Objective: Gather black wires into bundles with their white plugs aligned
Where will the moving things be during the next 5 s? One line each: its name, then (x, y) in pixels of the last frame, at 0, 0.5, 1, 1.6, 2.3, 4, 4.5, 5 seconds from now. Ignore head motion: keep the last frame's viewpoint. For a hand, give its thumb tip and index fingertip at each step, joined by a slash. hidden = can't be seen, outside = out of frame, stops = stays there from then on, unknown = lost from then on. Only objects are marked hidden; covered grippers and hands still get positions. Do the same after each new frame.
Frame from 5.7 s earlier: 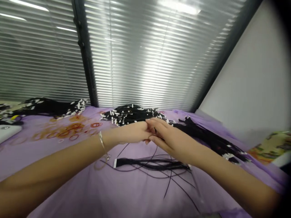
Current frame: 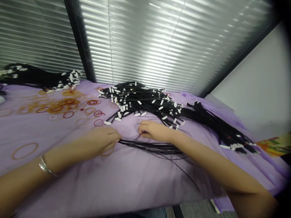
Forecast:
black wire harness with white plugs: (152, 148) (149, 143) (152, 146) (165, 141) (165, 142) (158, 148) (157, 147) (150, 145)
single thin black wire: (142, 133) (145, 136) (147, 130) (142, 145) (141, 146) hidden hidden hidden
single thin black wire: hidden (149, 120) (149, 120) (149, 120) (149, 120) (149, 120) (147, 121) (141, 137)
left hand: (117, 142)/(115, 148) (125, 137)/(126, 136) (124, 150)/(128, 139) (130, 147)/(130, 142) (130, 152)/(130, 147) (135, 160)/(138, 153) (133, 158)/(136, 150) (132, 149)/(133, 141)
right hand: (141, 137)/(140, 137) (145, 135)/(146, 135) (147, 130)/(148, 133) (140, 149)/(140, 152) (138, 148)/(142, 152) (135, 136)/(141, 143) (148, 124)/(148, 124) (142, 136)/(140, 138)

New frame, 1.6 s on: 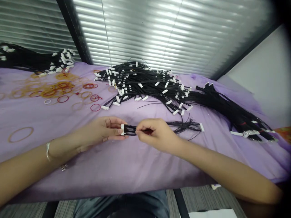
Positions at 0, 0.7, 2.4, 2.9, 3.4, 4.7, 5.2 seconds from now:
black wire harness with white plugs: (167, 126) (167, 128) (159, 133) (158, 132) (150, 130) (166, 125) (166, 128)
single thin black wire: (150, 104) (150, 104) (150, 104) (148, 106) (139, 122) (145, 122) (140, 130)
left hand: (127, 133)/(128, 128) (127, 138)/(128, 132) (132, 146)/(137, 138) (131, 144)/(134, 136) (130, 135)/(131, 126) (129, 132)/(129, 125) (129, 132)/(129, 126)
right hand: (138, 134)/(138, 138) (137, 133)/(140, 137) (134, 121)/(140, 128) (149, 109)/(149, 109) (141, 121)/(139, 122) (136, 123)/(144, 131) (130, 131)/(132, 134)

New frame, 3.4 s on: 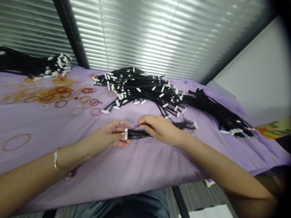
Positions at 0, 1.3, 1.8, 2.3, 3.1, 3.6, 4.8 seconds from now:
black wire harness with white plugs: (150, 133) (164, 127) (164, 129) (163, 128) (167, 128) stops
single thin black wire: (141, 125) (146, 125) (142, 132) (138, 133) (140, 129) (143, 133) (144, 129)
right hand: (143, 124)/(140, 126) (137, 127)/(145, 133) (132, 134)/(134, 137) (130, 134)/(129, 135) (135, 131)/(133, 135) (137, 134)/(141, 136) (138, 131)/(139, 134)

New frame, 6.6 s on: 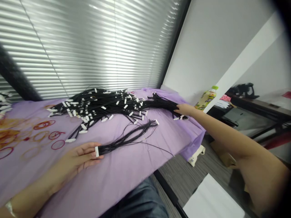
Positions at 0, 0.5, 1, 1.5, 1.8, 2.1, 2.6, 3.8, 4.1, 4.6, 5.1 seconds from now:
black wire harness with white plugs: (128, 138) (127, 138) (126, 139) (126, 139) (127, 139) (127, 139) (128, 138) (121, 145) (122, 144) (115, 147) (115, 147)
thick bundle of black wires: (166, 104) (171, 76) (170, 59) (164, 105) (162, 105) (161, 105) (161, 92) outside (170, 9) (125, 124) (131, 127)
left hand: (100, 152)/(100, 145) (101, 155)/(101, 145) (99, 156)/(100, 145) (100, 155)/(101, 145) (100, 156)/(100, 146) (100, 157)/(100, 146) (101, 157)/(101, 147) (97, 156)/(96, 151) (97, 154)/(100, 147) (112, 153)/(118, 151) (120, 160)/(125, 161)
right hand: (174, 111)/(177, 110) (182, 78)/(187, 80) (190, 56)/(189, 63) (177, 109)/(179, 109) (166, 115)/(165, 108) (164, 114)/(166, 109) (168, 94)/(170, 88) (164, 43)/(169, 42) (155, 48)/(162, 48) (122, 135)/(133, 123) (127, 140)/(135, 130)

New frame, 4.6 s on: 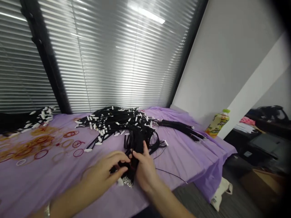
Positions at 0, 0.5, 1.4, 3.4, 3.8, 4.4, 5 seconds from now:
thick bundle of black wires: (138, 140) (140, 144) (140, 145) (142, 144) (142, 144) (142, 143) (142, 146)
red rubber band: hidden hidden hidden (126, 171) (128, 177) (125, 174) (134, 184)
left hand: (124, 167)/(129, 165) (129, 176)/(134, 178) (133, 173)/(132, 179) (109, 173)/(111, 181) (117, 179)/(105, 196) (111, 178)/(111, 186) (128, 157)/(124, 163)
right hand: (134, 150)/(144, 140) (138, 156)/(145, 147) (136, 156)/(144, 147) (142, 158)/(143, 155) (145, 156)/(145, 159) (141, 157)/(143, 159) (138, 159)/(143, 161)

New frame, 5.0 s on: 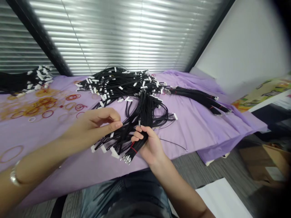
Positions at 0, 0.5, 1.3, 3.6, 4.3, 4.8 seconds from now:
thick bundle of black wires: (145, 114) (146, 115) (145, 116) outside outside (85, 53)
left hand: (124, 125)/(120, 131) (130, 147)/(132, 153) (124, 163)/(125, 170) (57, 119)/(55, 91) outside/(59, 27) unknown
right hand: (140, 127)/(145, 129) (139, 126)/(143, 128) (137, 128)/(143, 125) (203, 54)/(206, 71) (120, 48)/(132, 62) (111, 80)/(120, 80)

